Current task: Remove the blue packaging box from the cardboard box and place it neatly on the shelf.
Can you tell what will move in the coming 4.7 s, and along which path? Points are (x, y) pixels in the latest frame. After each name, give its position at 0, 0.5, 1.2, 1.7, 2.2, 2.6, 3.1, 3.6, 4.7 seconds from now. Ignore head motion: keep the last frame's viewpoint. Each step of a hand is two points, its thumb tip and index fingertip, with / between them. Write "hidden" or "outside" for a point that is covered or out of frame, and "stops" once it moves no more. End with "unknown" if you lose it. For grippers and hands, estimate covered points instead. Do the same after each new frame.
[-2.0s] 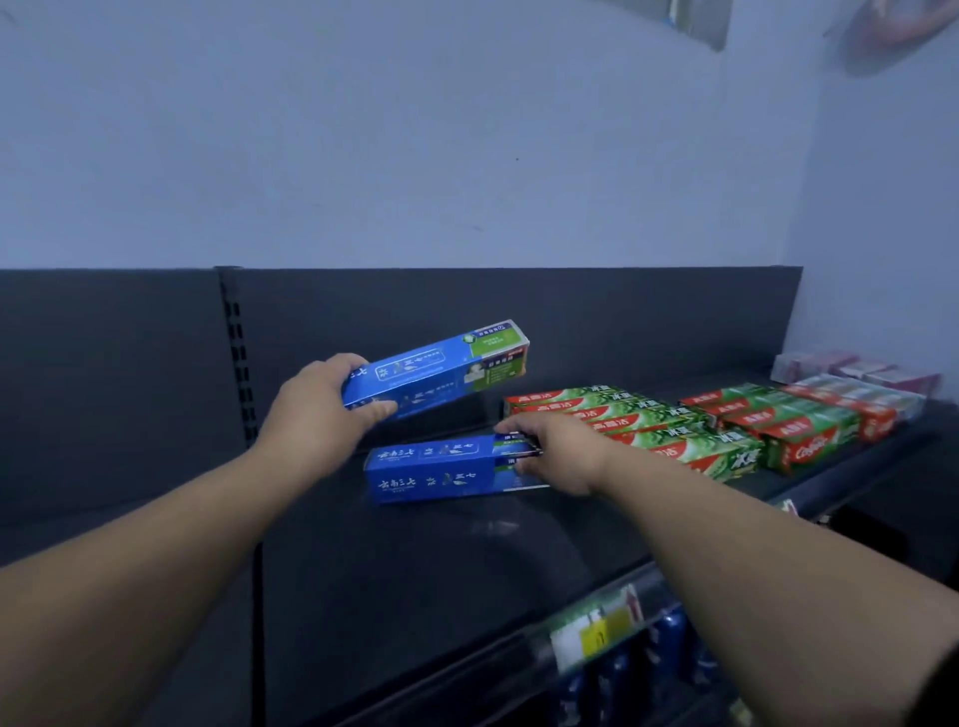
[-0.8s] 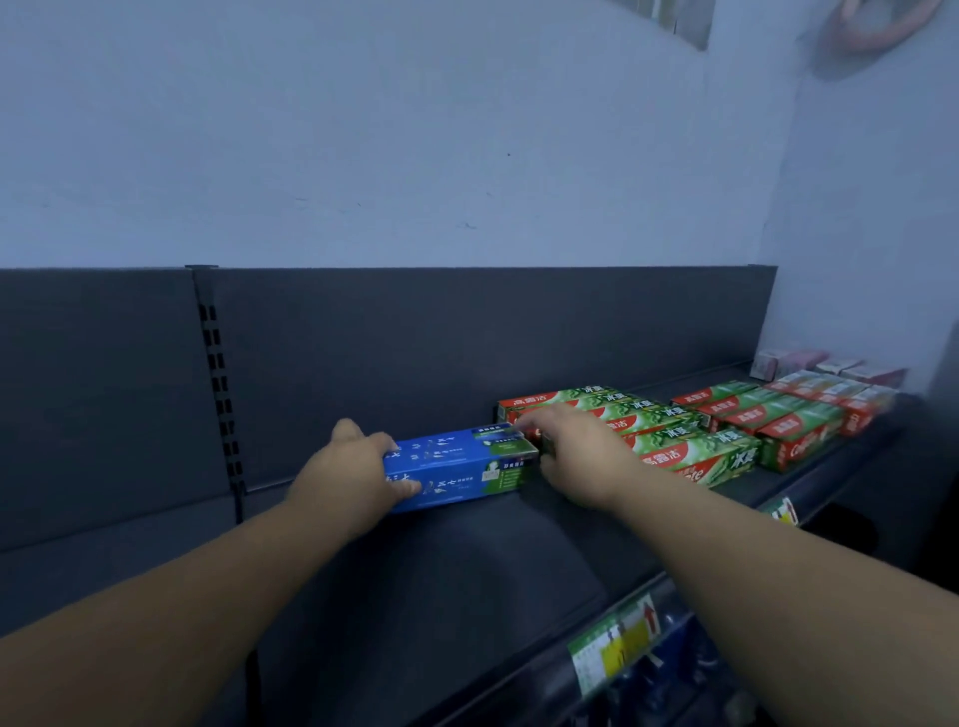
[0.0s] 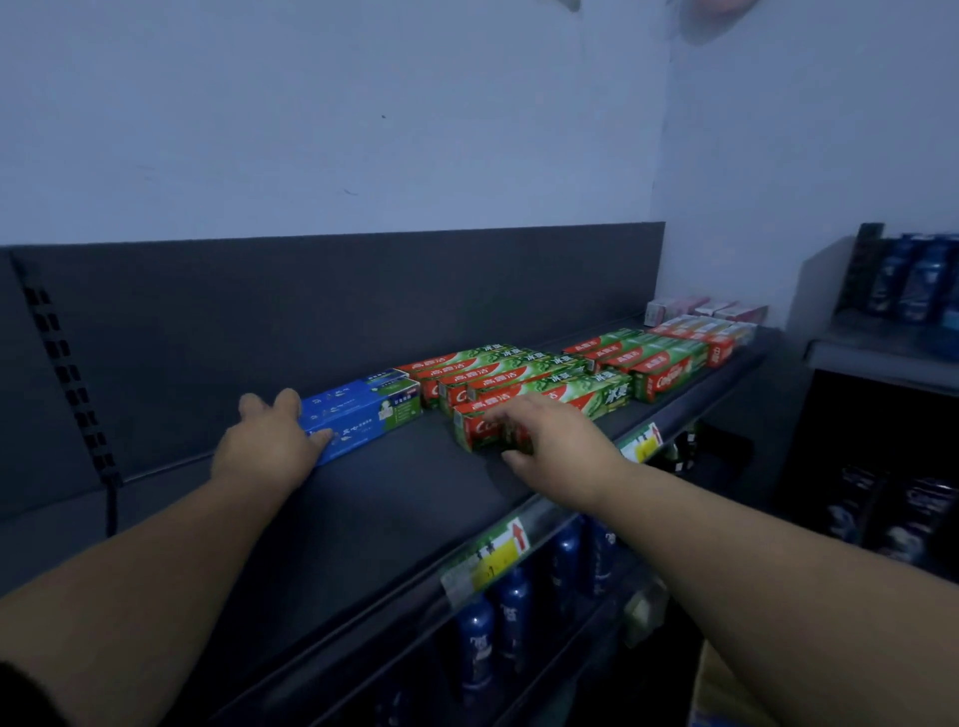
blue toothpaste box with green end: hidden hidden outside outside outside outside outside (865, 630) (308, 468)
blue toothpaste box with green end: hidden hidden outside outside outside outside outside outside (422, 497)
left hand: (328, 429)/(291, 419) (636, 495)/(580, 445) outside outside outside outside outside (820, 625)/(783, 602) (248, 483)/(216, 474)
right hand: (506, 450)/(483, 410) (742, 561)/(712, 494) outside outside outside outside outside outside (505, 457)/(462, 419)

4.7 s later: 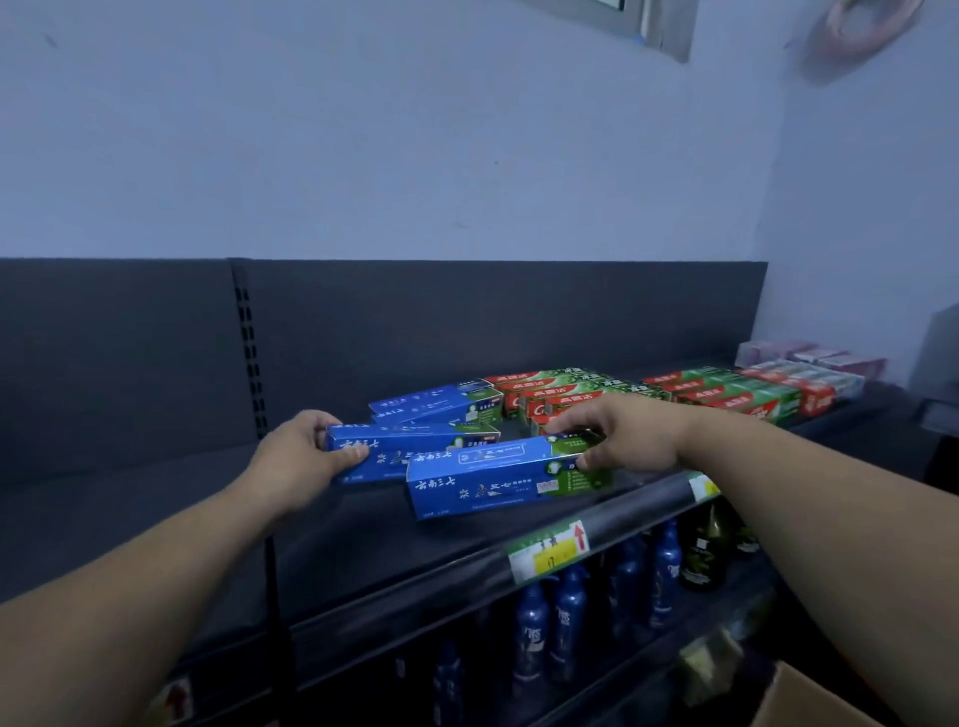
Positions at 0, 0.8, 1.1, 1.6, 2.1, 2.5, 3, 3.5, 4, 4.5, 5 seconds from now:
blue toothpaste box with green end: (412, 448) (433, 428) (435, 424) (446, 428) stops
blue toothpaste box with green end: (506, 475) (463, 470) (458, 464) (477, 451) (443, 448) stops
left hand: (370, 451)/(348, 441) (392, 431)/(374, 425) (408, 437)/(385, 426) (489, 444)/(465, 424) (803, 633)/(756, 597) outside outside outside outside outside outside
right hand: (577, 464)/(541, 427) (516, 460)/(498, 427) (511, 449)/(496, 422) (588, 475)/(584, 440) outside/(944, 646) outside outside outside outside outside outside

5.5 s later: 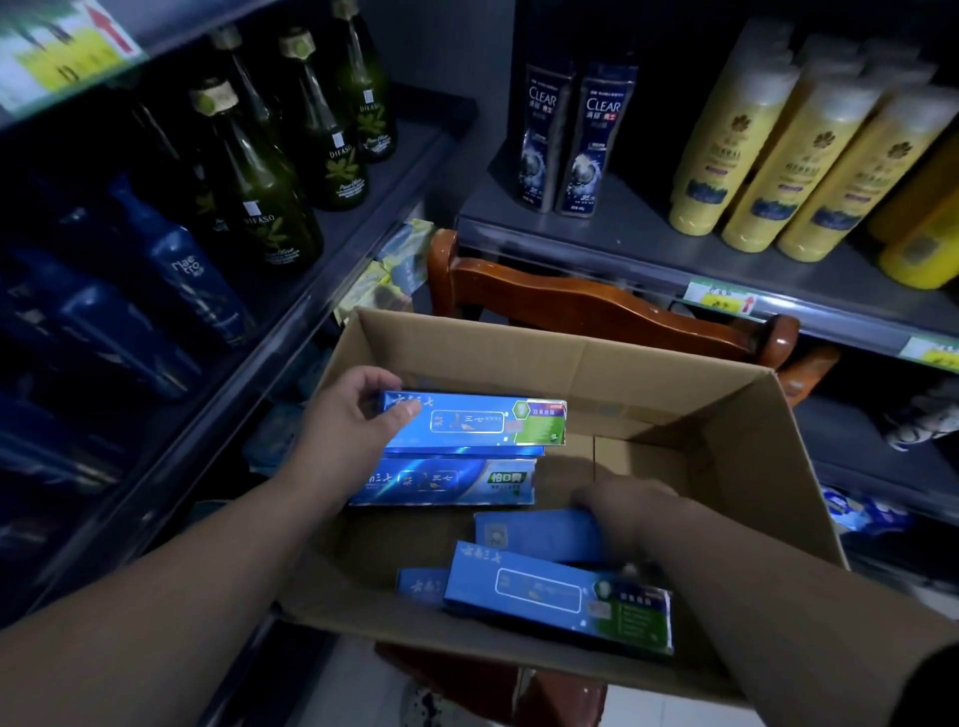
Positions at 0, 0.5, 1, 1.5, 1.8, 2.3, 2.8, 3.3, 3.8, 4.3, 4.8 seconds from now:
blue toothpaste box with green end: (472, 421) (490, 419) (491, 443) (460, 386) (313, 298) hidden hidden hidden hidden hidden hidden
blue toothpaste box with green end: (559, 598) (559, 598) (551, 585) (615, 501) (572, 432) outside hidden outside outside outside outside
shiny blue toothpaste box: (542, 535) (547, 521) (577, 515) stops
left hand: (415, 398)/(402, 386) (432, 399)/(419, 386) (434, 431)/(413, 424) (369, 380)/(337, 364) (87, 290)/(20, 275) unknown
right hand: (609, 553)/(574, 509) (575, 528)/(571, 478) (602, 625)/(572, 573) (669, 566)/(635, 484) (676, 469)/(607, 389) (37, 322)/outside unknown

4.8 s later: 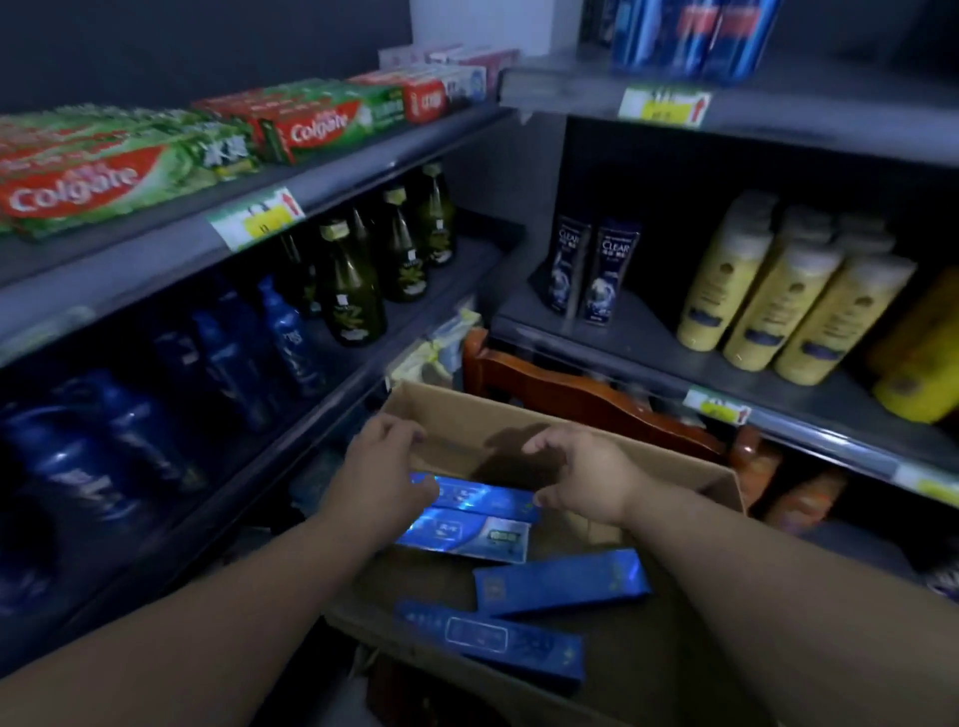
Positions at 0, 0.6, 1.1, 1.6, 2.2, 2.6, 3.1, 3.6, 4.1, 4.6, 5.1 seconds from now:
shiny blue toothpaste box: (472, 498) (472, 498) (463, 492) (472, 487) (495, 488) (437, 476) outside hidden hidden hidden hidden
shiny blue toothpaste box: (562, 582) (537, 588) (538, 594) (551, 573) (546, 524) (519, 500) (201, 434) hidden hidden hidden hidden
left hand: (433, 474)/(424, 430) (469, 532)/(472, 478) (543, 526)/(542, 492) (542, 511)/(555, 483) (474, 489)/(498, 441) (432, 464)/(440, 403) outside unknown
right hand: (535, 502)/(524, 452) (572, 582)/(562, 520) (603, 596)/(588, 553) (609, 580)/(593, 527) (604, 533)/(581, 472) (587, 516)/(565, 455) (304, 465)/(299, 412) unknown

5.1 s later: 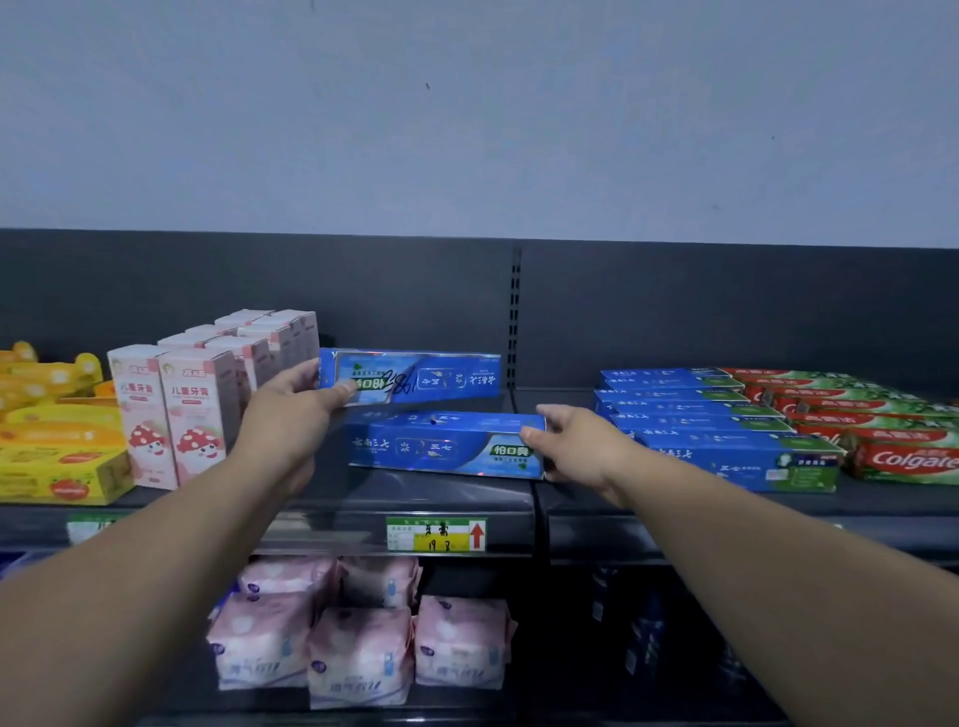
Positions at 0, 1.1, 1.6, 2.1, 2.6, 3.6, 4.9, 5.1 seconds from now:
shiny blue toothpaste box: (411, 376) (427, 338) (437, 384) (426, 394) (428, 367) (489, 387) stops
shiny blue toothpaste box: (447, 445) (442, 448) (442, 448) (442, 433) (440, 398) (488, 409) stops
left hand: (355, 386)/(358, 365) (404, 383)/(420, 317) (404, 404)/(429, 372) (411, 461)/(422, 391) (421, 419)/(417, 368) outside/(911, 502) outside outside
right hand: (517, 430)/(534, 405) (479, 319)/(499, 299) (503, 416)/(527, 400) (473, 449)/(509, 383) (487, 431)/(485, 388) outside outside outside

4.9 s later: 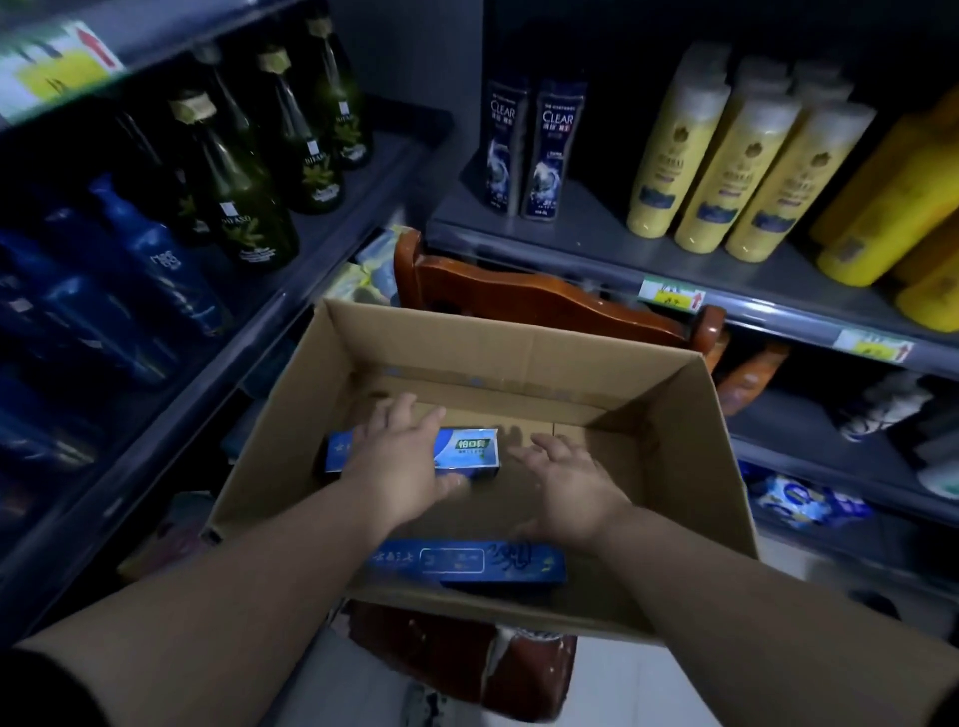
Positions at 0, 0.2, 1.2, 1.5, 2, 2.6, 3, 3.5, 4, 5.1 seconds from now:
shiny blue toothpaste box with pale end: (417, 451) (416, 453) (433, 435) (431, 431) (432, 426) (404, 330) (172, 239) hidden hidden hidden
shiny blue toothpaste box with pale end: (465, 562) (465, 562) (456, 558) (453, 532) (457, 508) (519, 441) (420, 417) hidden hidden hidden
left hand: (465, 470)/(441, 398) (469, 481)/(459, 407) (434, 454)/(434, 403) (435, 456)/(429, 399) (441, 449)/(431, 395) (421, 376)/(397, 284) (167, 343)/(13, 74) unknown
right hand: (508, 534)/(507, 435) (509, 522)/(516, 428) (531, 575)/(507, 483) (529, 530)/(523, 499) (528, 517)/(522, 489) (602, 434)/(598, 404) (567, 368)/(554, 350) unknown

